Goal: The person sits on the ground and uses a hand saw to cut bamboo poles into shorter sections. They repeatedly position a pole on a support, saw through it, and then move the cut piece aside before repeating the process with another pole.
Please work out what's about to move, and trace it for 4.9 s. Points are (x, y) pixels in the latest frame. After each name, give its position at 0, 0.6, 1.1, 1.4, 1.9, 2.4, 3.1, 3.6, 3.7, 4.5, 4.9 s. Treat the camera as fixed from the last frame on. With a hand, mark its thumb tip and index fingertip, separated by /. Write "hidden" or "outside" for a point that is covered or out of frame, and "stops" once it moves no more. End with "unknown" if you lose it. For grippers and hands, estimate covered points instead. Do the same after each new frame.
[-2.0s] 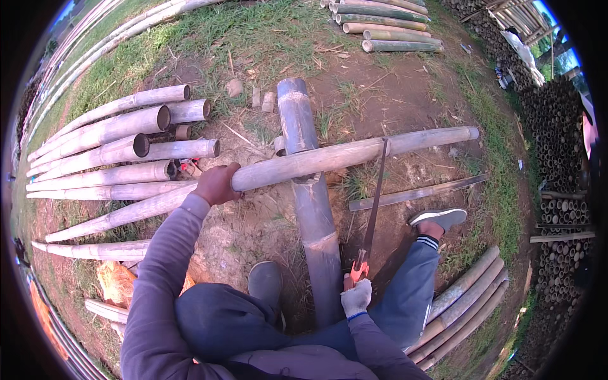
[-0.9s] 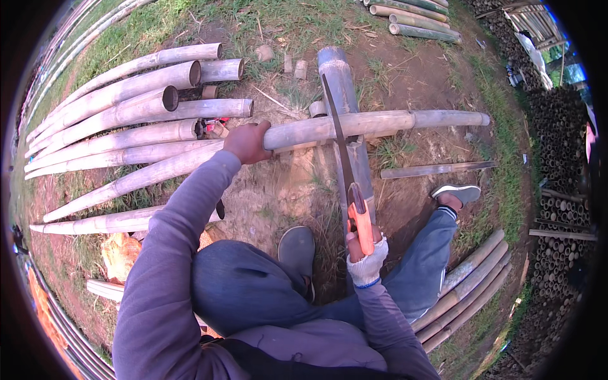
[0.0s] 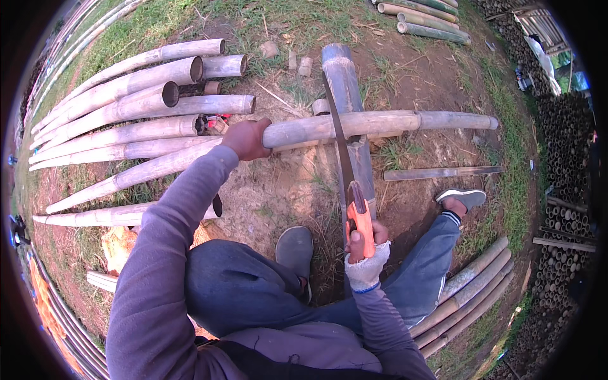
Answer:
hand saw with orange handle: (349, 177) (350, 184) (348, 167) (351, 168) (353, 181) (356, 202) (344, 132) (344, 131) (341, 121) (355, 207) (352, 196)
right hand: (356, 234)/(361, 224) (359, 242)/(369, 222) (355, 216)/(367, 198) (358, 217)/(366, 199) (359, 225)/(369, 206) (362, 246)/(366, 227) (355, 178)/(363, 163) (355, 178)/(362, 164) (352, 157)/(358, 144) (362, 254)/(368, 233) (361, 245)/(366, 227)

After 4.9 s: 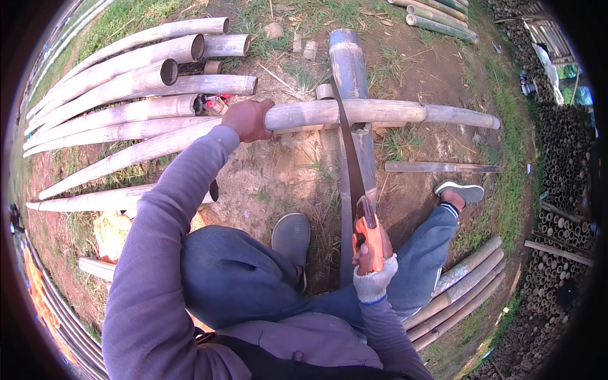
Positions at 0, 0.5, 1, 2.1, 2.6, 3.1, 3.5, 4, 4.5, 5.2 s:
hand saw with orange handle: (356, 185) (355, 172) (352, 160) (355, 197) (351, 125) (354, 144) (348, 111) (347, 111) (348, 111) (354, 178)
right hand: (363, 237)/(369, 218) (364, 220)/(374, 201) (363, 204)/(373, 186) (361, 242)/(370, 222) (359, 160)/(365, 151) (375, 195)/(381, 179) (364, 146)/(371, 136) (365, 149)/(370, 140) (361, 152)/(367, 142) (367, 222)/(374, 202)

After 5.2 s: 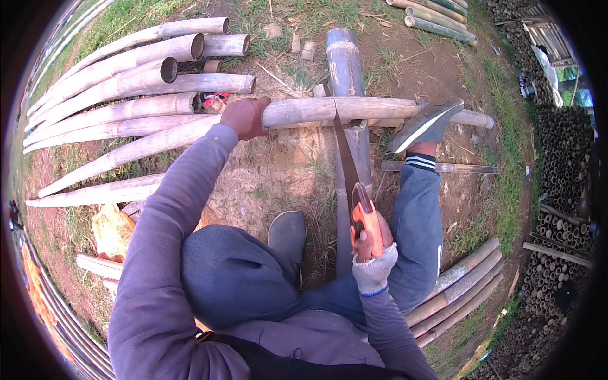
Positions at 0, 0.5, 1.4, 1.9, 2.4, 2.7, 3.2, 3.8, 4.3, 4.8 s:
hand saw with orange handle: (351, 177) (351, 176) (347, 161) (348, 169) (322, 169) (320, 175) stops
long bamboo pole: (279, 114) (280, 114) (276, 111) (276, 111) (204, 133) (207, 135) (253, 127) (268, 111) (276, 116) (299, 115)
short bamboo section: hidden hidden hidden hidden (408, 114) (424, 118) (462, 187) (442, 351) (432, 333) (470, 311)
left hand: (266, 132)/(265, 108) (265, 131)/(265, 108) (266, 128)/(266, 105) (263, 130)/(262, 106) (253, 136)/(254, 113) (250, 143)/(252, 120) (238, 142)/(244, 116) (255, 132)/(268, 104) (273, 138)/(279, 104) (375, 134)/(370, 95)
right hand: (363, 220)/(370, 201) (362, 216)/(368, 198) (360, 200)/(368, 182) (356, 207)/(363, 187) (311, 220)/(334, 197) (374, 111)/(379, 123) (454, 180)/(439, 174) (409, 359)/(415, 365) (395, 345)/(399, 343) (460, 276)/(467, 268)

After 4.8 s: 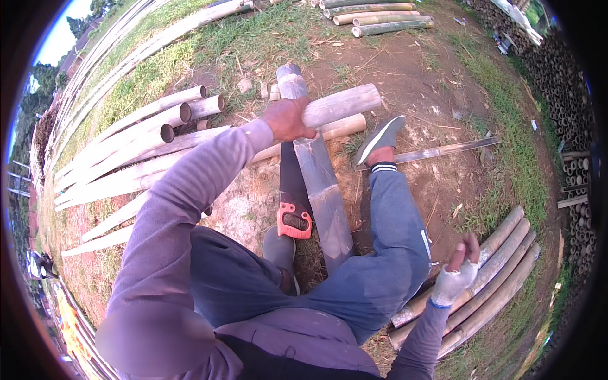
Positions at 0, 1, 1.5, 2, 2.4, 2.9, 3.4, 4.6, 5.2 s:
long bamboo pole: (249, 141) (272, 143) (287, 135) (279, 137) (288, 137) (291, 135) (279, 132) (318, 121) (299, 132)
flat bamboo measuring strip: (442, 150) (442, 150) (442, 150) (442, 150) (432, 155) (443, 158) (397, 88) (401, 90) (384, 90)
left hand: (315, 136)/(307, 108) (255, 164)/(253, 144) (252, 168)/(251, 138) (245, 173)/(241, 144) (237, 173)/(233, 148) (249, 167)/(244, 143) (310, 166)/(311, 133) (325, 133)/(326, 113) (320, 123)/(320, 109)
right hand: (459, 251)/(468, 241) (361, 163)/(369, 150) (345, 206)/(356, 199) (366, 173)/(377, 169) (379, 161)/(390, 165) (406, 169)/(413, 166) (313, 146)/(323, 141) (349, 126)/(352, 128) (284, 248)/(291, 231)

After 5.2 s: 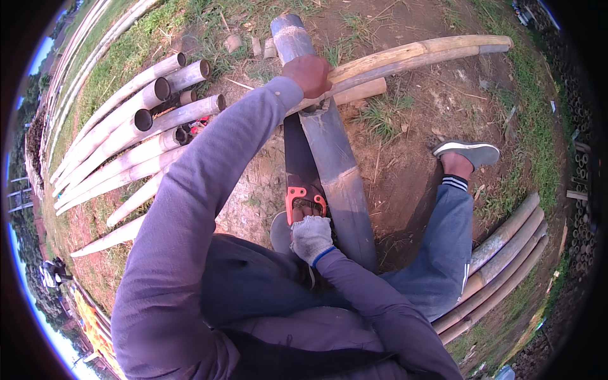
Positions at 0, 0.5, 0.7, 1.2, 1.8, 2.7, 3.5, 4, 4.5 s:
hand saw with orange handle: (301, 174) (324, 201) (342, 243) (306, 182) (303, 161) (308, 149) (305, 147) (310, 178) (288, 154)
long bamboo pole: (302, 100) (305, 98) (308, 100) (303, 99) (307, 98) (316, 100) (273, 111) (267, 117) (263, 117)
flat bamboo measuring strip: (413, 50) (416, 50) (418, 52) (411, 52) (412, 52) (421, 51) (429, 127) stops
left hand: (329, 87)/(327, 68) (323, 86)/(325, 66) (326, 86)/(329, 66) (324, 84)/(326, 62) (328, 85)/(330, 64) (336, 83)/(336, 65) (275, 135)/(274, 107) (238, 146)/(230, 126) (235, 144)/(230, 125)
right hand: (294, 235)/(299, 215) (336, 281)/(346, 271) (359, 312)/(365, 294) (304, 245)/(314, 235) (295, 225)/(314, 228) (308, 202)/(317, 199) (322, 196)/(341, 170) (337, 238)/(347, 214) (319, 202)/(332, 175)

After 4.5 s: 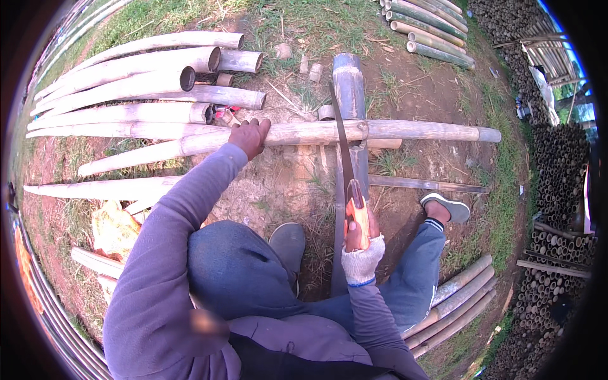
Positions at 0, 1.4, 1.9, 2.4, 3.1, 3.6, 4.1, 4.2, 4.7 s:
hand saw with orange handle: (349, 176) (347, 134) (348, 134) (350, 131) (348, 191) (347, 187) (348, 187) (351, 210) (351, 210)
right hand: (353, 220)/(365, 202) (352, 165)/(360, 153) (354, 167)/(362, 155) (356, 165)/(365, 153) (354, 236)/(362, 219) (352, 232)/(363, 215) (353, 231)/(364, 214) (355, 260)/(363, 239) (358, 257)/(362, 239)

